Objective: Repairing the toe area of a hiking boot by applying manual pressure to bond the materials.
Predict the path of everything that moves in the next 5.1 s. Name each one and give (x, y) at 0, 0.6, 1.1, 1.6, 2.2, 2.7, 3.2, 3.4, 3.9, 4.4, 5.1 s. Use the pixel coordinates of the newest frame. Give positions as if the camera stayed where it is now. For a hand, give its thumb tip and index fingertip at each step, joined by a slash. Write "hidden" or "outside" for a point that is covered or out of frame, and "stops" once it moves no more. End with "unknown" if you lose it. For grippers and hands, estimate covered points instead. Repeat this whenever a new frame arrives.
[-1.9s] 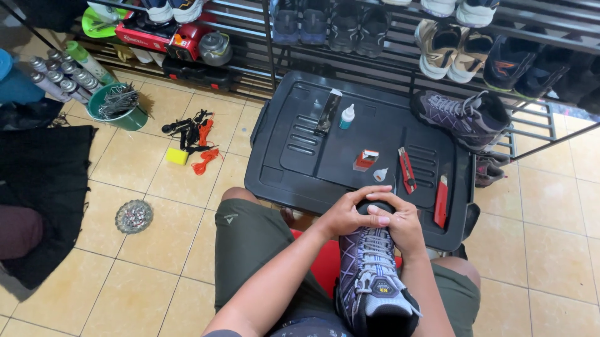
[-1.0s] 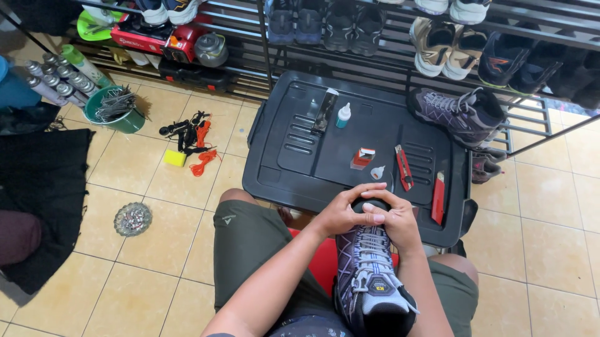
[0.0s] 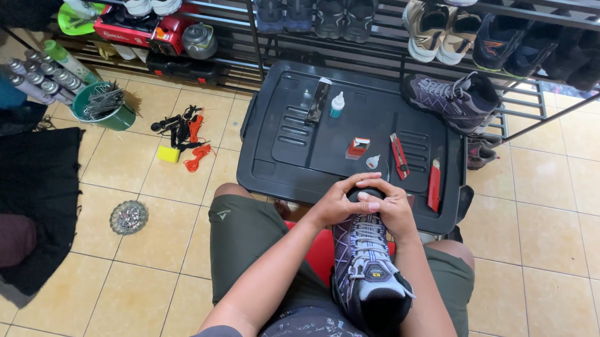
purple and gray hiking boot: (367, 256) (368, 255) (368, 256) (368, 256) (368, 255) (368, 255) (373, 255) (377, 262) (375, 271) (367, 265) (381, 266)
left hand: (380, 211)/(380, 175) (380, 210)/(381, 174) (379, 211)/(379, 175) (380, 210)/(380, 175) (379, 210)/(379, 175) (379, 208)/(379, 176) (386, 209)/(385, 175) (391, 215)/(389, 179) (397, 225)/(397, 184) (379, 216)/(379, 178) (412, 231)/(420, 188)
right hand: (359, 196)/(358, 185) (358, 195)/(357, 184) (357, 196)/(356, 186) (358, 196)/(357, 186) (357, 196)/(356, 185) (357, 197)/(356, 185) (360, 203)/(359, 188) (364, 207)/(364, 192) (369, 214)/(370, 197) (355, 209)/(353, 192) (379, 203)/(382, 191)

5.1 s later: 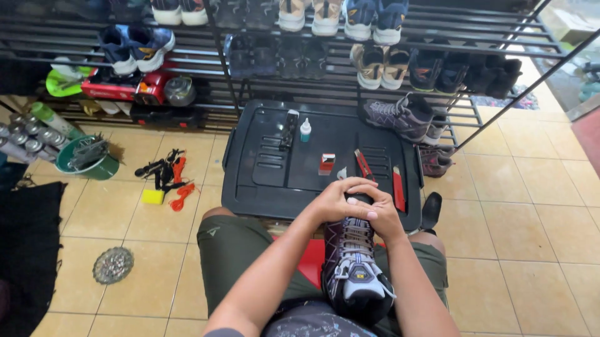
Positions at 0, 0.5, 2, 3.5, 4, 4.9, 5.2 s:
purple and gray hiking boot: (355, 256) (340, 255) (349, 253) stops
left hand: (374, 218)/(376, 183) (346, 217)/(343, 184) (362, 209)/(360, 185) stops
right hand: (346, 202)/(347, 192) (319, 206)/(317, 195) (337, 201)/(336, 192) stops

